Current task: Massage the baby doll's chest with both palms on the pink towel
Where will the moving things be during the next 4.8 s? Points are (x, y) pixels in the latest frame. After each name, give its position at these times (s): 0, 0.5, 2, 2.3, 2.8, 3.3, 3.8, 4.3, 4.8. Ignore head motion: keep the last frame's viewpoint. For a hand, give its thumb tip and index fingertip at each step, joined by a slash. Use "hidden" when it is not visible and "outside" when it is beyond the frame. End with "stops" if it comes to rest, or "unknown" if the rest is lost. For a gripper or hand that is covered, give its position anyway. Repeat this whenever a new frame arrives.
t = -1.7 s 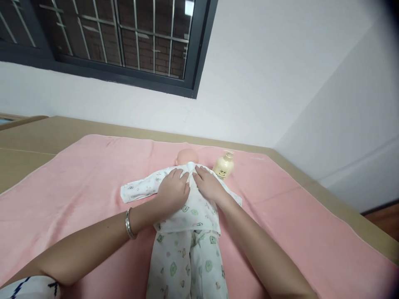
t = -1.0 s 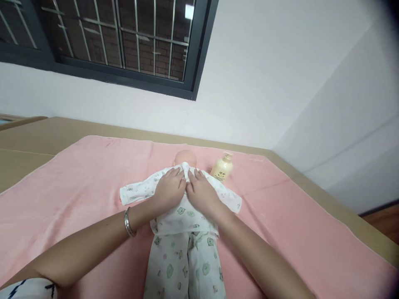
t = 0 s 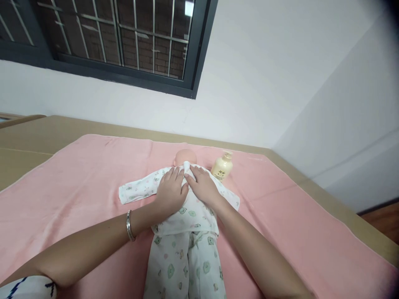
left hand: (184, 182)/(183, 169) (186, 182)/(184, 170) (186, 180)/(186, 170) (183, 177)/(184, 167) (182, 174)/(185, 165) (183, 176)/(185, 167) (187, 182)/(186, 171) (187, 186)/(190, 176) (185, 183)/(187, 174)
right hand: (187, 173)/(187, 166) (190, 172)/(185, 165) (192, 172)/(192, 166) (191, 175)/(189, 169) (186, 182)/(186, 171) (189, 176)/(189, 167) (192, 174)/(190, 169) stops

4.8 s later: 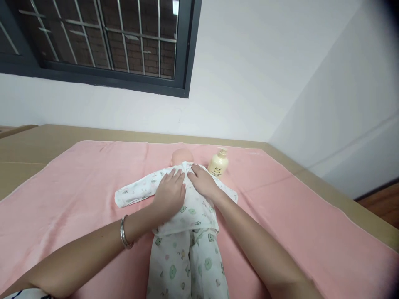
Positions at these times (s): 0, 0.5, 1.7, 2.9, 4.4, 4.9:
left hand: (183, 183)/(184, 173) (180, 175)/(181, 167) (178, 178)/(181, 168) (196, 141)/(207, 147) unknown
right hand: (189, 171)/(187, 169) (186, 176)/(182, 168) (186, 173)/(184, 162) (234, 154)/(235, 138) (157, 252)/(179, 189) unknown

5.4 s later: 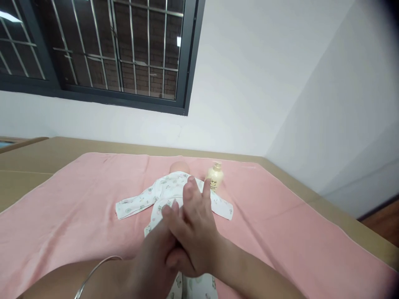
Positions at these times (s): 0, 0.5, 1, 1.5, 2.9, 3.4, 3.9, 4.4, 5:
left hand: (182, 201)/(207, 204) (173, 174)/(178, 170) (173, 181)/(176, 176) (176, 185)/(177, 177) (180, 188)/(183, 180) (181, 189)/(180, 178) (178, 187)/(176, 178) (180, 193)/(181, 183) (178, 189)/(178, 181)
right hand: (163, 258)/(169, 205) (178, 190)/(174, 176) (177, 192)/(179, 179) (184, 183)/(186, 175) (186, 186)/(185, 182) (186, 184)/(185, 178) (184, 190)/(184, 180) (187, 184)/(185, 178) (184, 187)/(185, 179)

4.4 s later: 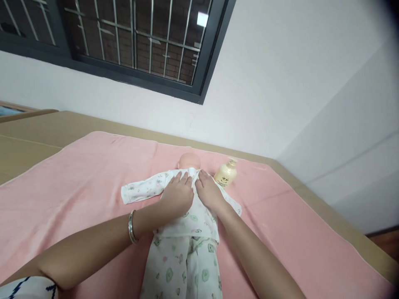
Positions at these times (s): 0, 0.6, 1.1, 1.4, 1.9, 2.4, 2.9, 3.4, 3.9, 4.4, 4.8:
left hand: (190, 187)/(191, 176) (188, 182)/(188, 173) (188, 182)/(187, 172) (188, 185)/(189, 174) (189, 185)/(190, 174) (187, 182)/(189, 172) (185, 179)/(188, 169) (188, 182)/(188, 172) (184, 176)/(189, 171) (189, 180)/(190, 173) (190, 186)/(191, 175)
right hand: (197, 178)/(195, 171) (195, 181)/(195, 172) (196, 178)/(195, 169) (195, 179)/(195, 170) (196, 179)/(191, 173) (194, 183)/(190, 173) (191, 187)/(189, 178) (194, 179)/(190, 175) (188, 188)/(189, 177) (196, 180)/(193, 174) (198, 179)/(192, 176)

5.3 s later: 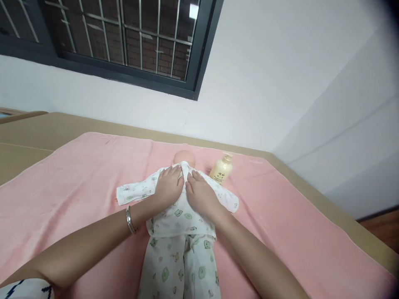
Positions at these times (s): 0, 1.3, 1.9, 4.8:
left hand: (181, 176)/(183, 167) (180, 180)/(183, 168) (206, 153)/(217, 155) (182, 228)/(185, 210)
right hand: (188, 180)/(187, 171) (186, 178)/(184, 168) (233, 159)/(236, 144) (131, 295)/(113, 287)

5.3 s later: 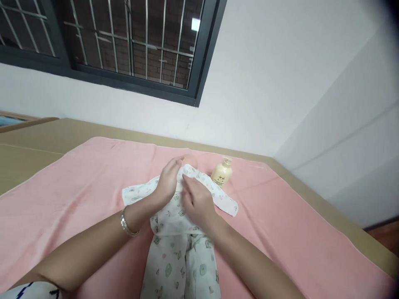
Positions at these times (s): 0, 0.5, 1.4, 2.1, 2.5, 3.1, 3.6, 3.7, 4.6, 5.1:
left hand: (180, 161)/(186, 158) (183, 176)/(184, 169) (185, 182)/(184, 172) (186, 184)/(187, 175) (187, 186)/(188, 176) (185, 180)/(184, 171) stops
right hand: (187, 191)/(182, 172) (188, 183)/(189, 172) (191, 179)/(193, 171) (193, 179)/(194, 172) (194, 179)/(191, 173) (192, 180)/(191, 172) stops

